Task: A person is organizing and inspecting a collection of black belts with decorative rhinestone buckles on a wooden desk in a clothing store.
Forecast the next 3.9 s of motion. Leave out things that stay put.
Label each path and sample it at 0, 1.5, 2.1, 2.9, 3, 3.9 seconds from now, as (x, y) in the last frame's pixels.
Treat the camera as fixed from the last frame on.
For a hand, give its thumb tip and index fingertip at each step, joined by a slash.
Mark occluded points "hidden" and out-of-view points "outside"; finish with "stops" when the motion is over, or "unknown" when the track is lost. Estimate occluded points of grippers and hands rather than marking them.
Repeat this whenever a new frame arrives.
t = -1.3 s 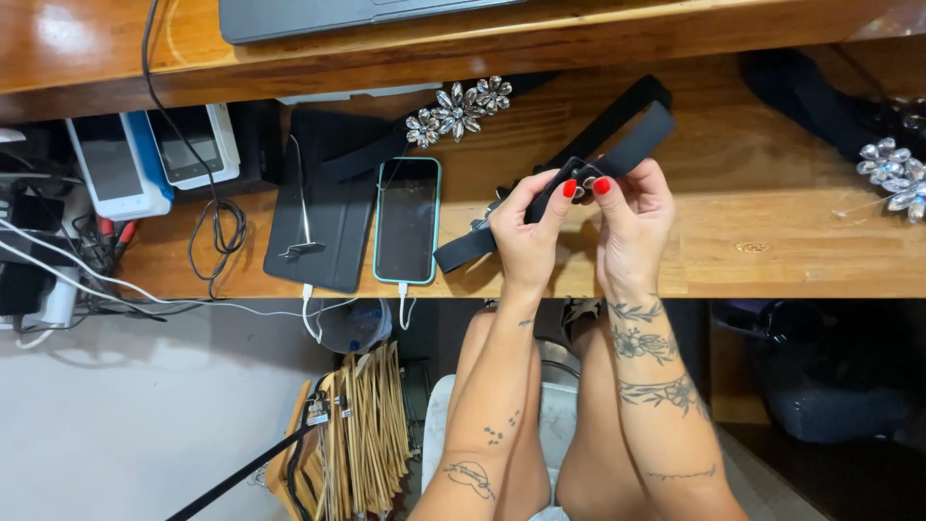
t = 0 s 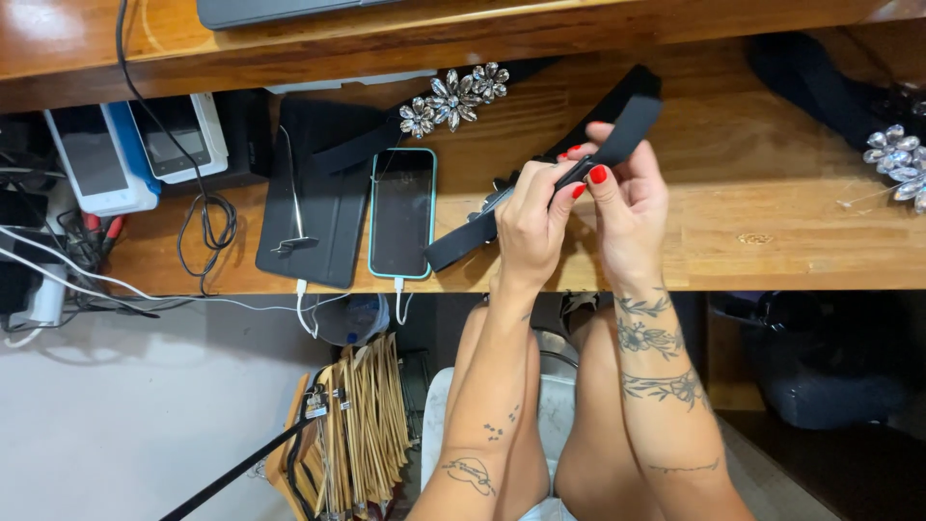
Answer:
black belt with dark smoky rhinestones: (532, 188) (519, 189) (637, 355) (850, 173) (859, 170) (847, 165)
left hand: (576, 182)/(578, 164) (576, 233)/(548, 251) (366, 330)/(429, 291) (731, 88)/(737, 85) (745, 89)/(745, 86) (439, 127)/(413, 96)
right hand: (596, 166)/(595, 137) (586, 158)/(610, 117) outside outside outside (702, 336)/(685, 321)

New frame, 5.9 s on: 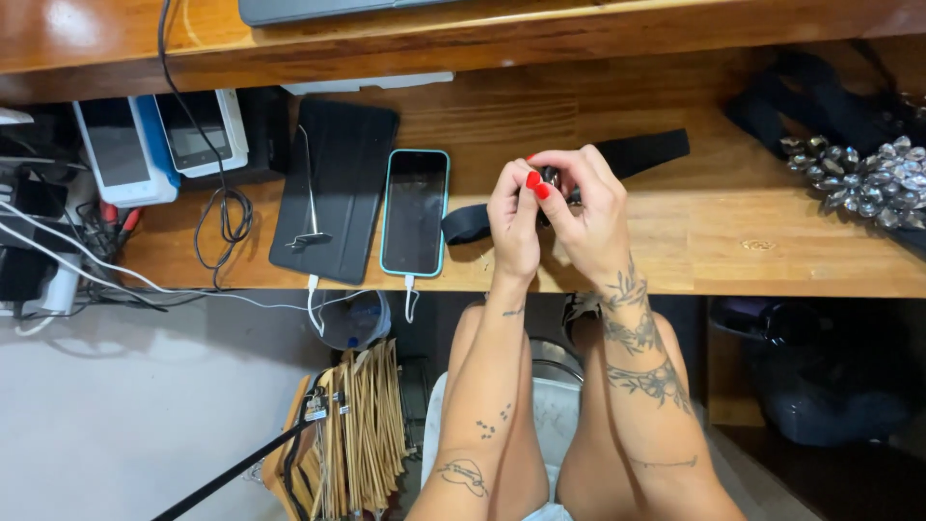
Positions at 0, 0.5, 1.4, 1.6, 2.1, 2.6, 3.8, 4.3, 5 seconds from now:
left hand: (532, 174)/(543, 199) (547, 183)/(545, 209) (560, 188)/(547, 209) (510, 176)/(518, 195) (537, 173)/(535, 177) (540, 172)/(546, 169) (547, 170)/(548, 158) (569, 179)/(559, 161) (575, 183)/(564, 158)
right hand: (534, 180)/(531, 158) (569, 166)/(534, 167) (574, 160)/(566, 139) (644, 135)/(629, 119) (652, 139)/(641, 124) (572, 175)/(566, 156) (562, 174)/(565, 157) (583, 157)/(590, 143) (586, 162)/(598, 152)

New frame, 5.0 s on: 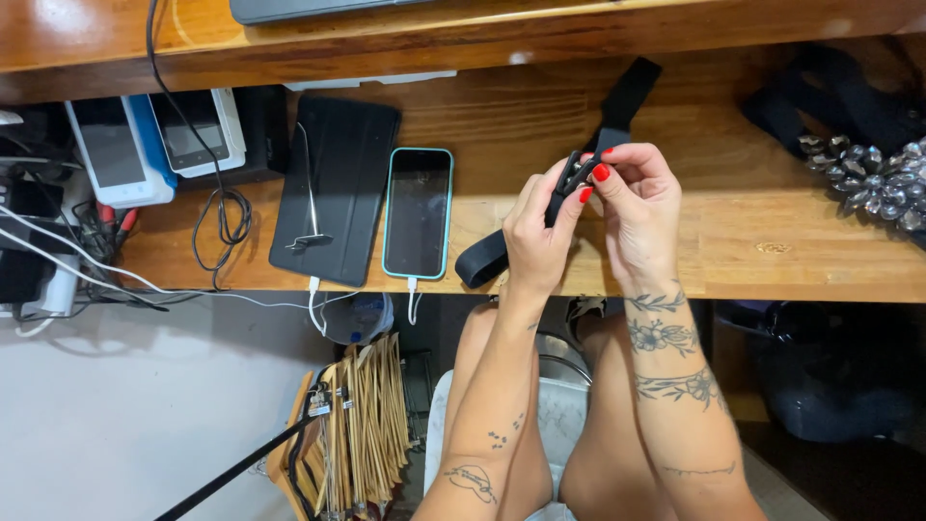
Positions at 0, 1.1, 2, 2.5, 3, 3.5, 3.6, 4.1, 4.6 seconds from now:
black belt with clear rhinestone flowers: (567, 194) (566, 193) (562, 194) (563, 194) (560, 193) (565, 193) (568, 187) (625, 236) (795, 305)
left hand: (585, 187)/(574, 160) (564, 181)/(571, 164) (569, 184)/(573, 171) (568, 188)/(569, 178) (566, 187)/(568, 177) (577, 207)/(564, 213) (583, 220)/(562, 223) (499, 252)/(456, 277) (499, 177)/(607, 147)
right hand: (596, 163)/(609, 153) (587, 160)/(664, 132) (581, 167)/(570, 160) (580, 167)/(569, 161) (579, 165)/(563, 161) (623, 169)/(632, 155) (623, 164)/(666, 149) (860, 188)/(815, 196) outside

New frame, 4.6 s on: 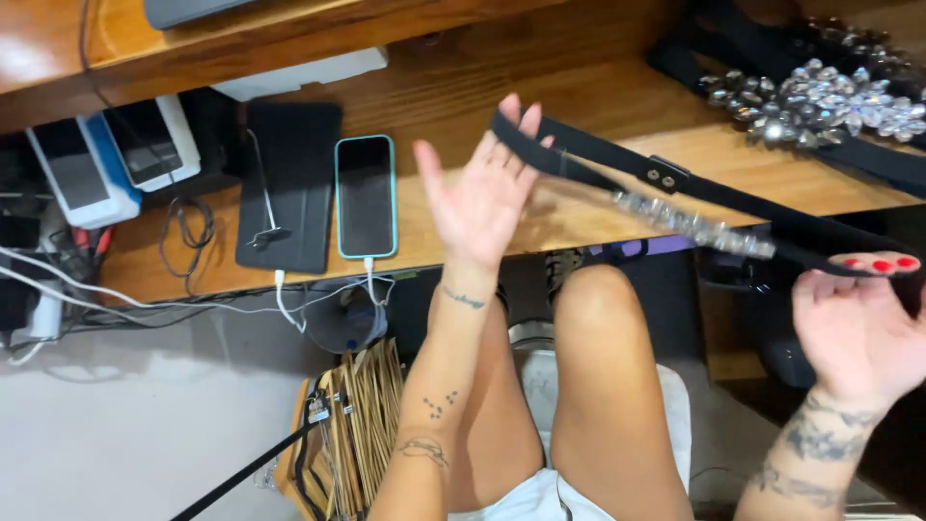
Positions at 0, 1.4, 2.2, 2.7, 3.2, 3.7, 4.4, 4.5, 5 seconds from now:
black belt with clear rhinestone flowers: (692, 224) (756, 164) (630, 189) (476, 191) (470, 190) (470, 179) stops
left hand: (416, 146)/(508, 107) (639, 76)/(609, 57) (471, 186)/(473, 183) (342, 234)/(347, 239) (404, 215)/(403, 208) (451, 127)/(453, 158) (453, 147)/(471, 184) (451, 143)/(471, 180) (469, 139)/(478, 186)
right hand: (925, 282)/(910, 271) (898, 254)/(907, 242) (785, 187)/(800, 176) (617, 108)/(629, 132) (529, 188)/(519, 138) (470, 165)/(462, 130) (466, 150)/(456, 144) (459, 156)/(452, 139) (481, 141)/(461, 144)

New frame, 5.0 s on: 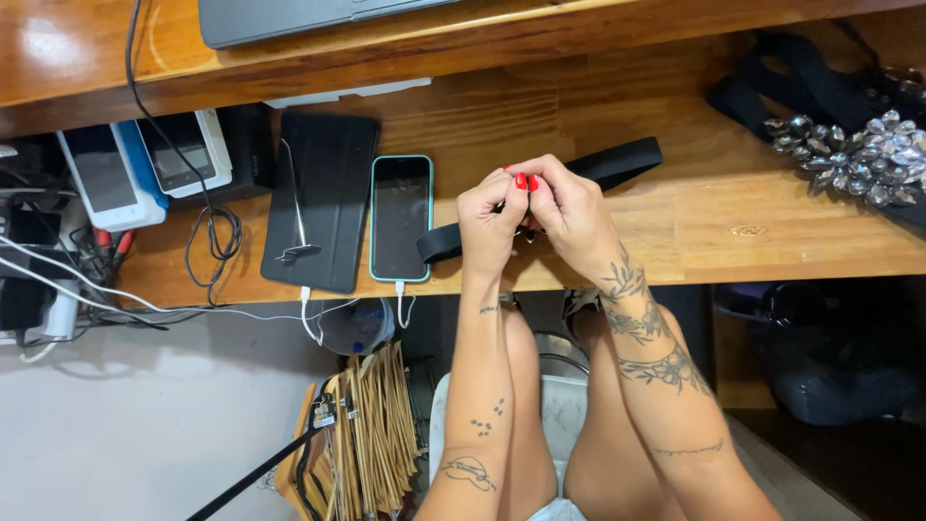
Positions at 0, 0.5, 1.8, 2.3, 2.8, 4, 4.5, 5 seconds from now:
left hand: (527, 176)/(529, 223) (522, 175)/(537, 216) (518, 174)/(524, 197) (538, 177)/(545, 180) (548, 179)/(549, 170) (542, 174)/(543, 168) (525, 182)/(529, 170) (537, 189)/(545, 171)
right hand: (537, 177)/(513, 176) (533, 166)/(531, 149) (546, 168)/(546, 147) (549, 157)/(541, 144) (555, 152)/(544, 142) (548, 158)/(540, 142) (549, 177)/(553, 162) (544, 173)/(549, 154)

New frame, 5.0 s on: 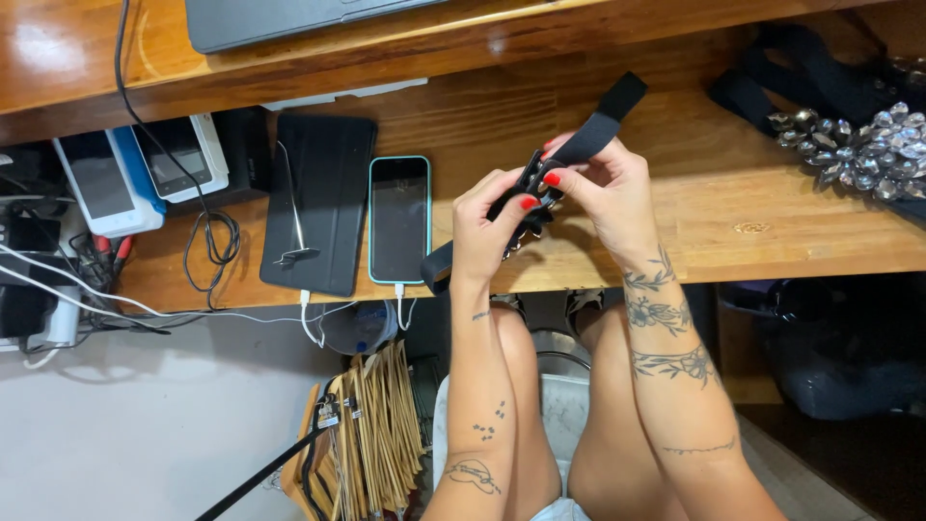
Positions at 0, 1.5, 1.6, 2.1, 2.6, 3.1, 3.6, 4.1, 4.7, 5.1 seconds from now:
black belt with dark smoky rhinestones: (835, 148) (835, 148) (835, 148) (835, 148) (835, 148) (835, 148) (835, 148) (835, 148) (861, 153) (816, 175)
black belt with clear rhinestone flowers: (528, 214) (532, 208) (536, 208) (528, 219) (494, 291) (458, 134) (445, 100) (455, 96) stops
left hand: (535, 188)/(543, 170) (533, 186)/(526, 189) (526, 192)/(511, 202) (505, 243)/(475, 260) (224, 350)/(273, 349) (232, 218)/(279, 156) (278, 159)/(302, 143) (501, 217)/(500, 193) (758, 84)/(733, 53) (708, 131)/(703, 121)
right hand: (542, 171)/(547, 152) (554, 159)/(544, 156) (624, 128)/(583, 152) (590, 154)/(574, 152) (642, 228)/(656, 228) (641, 97)/(598, 79) (573, 47)/(569, 55) (668, 298)/(656, 278) outside outside

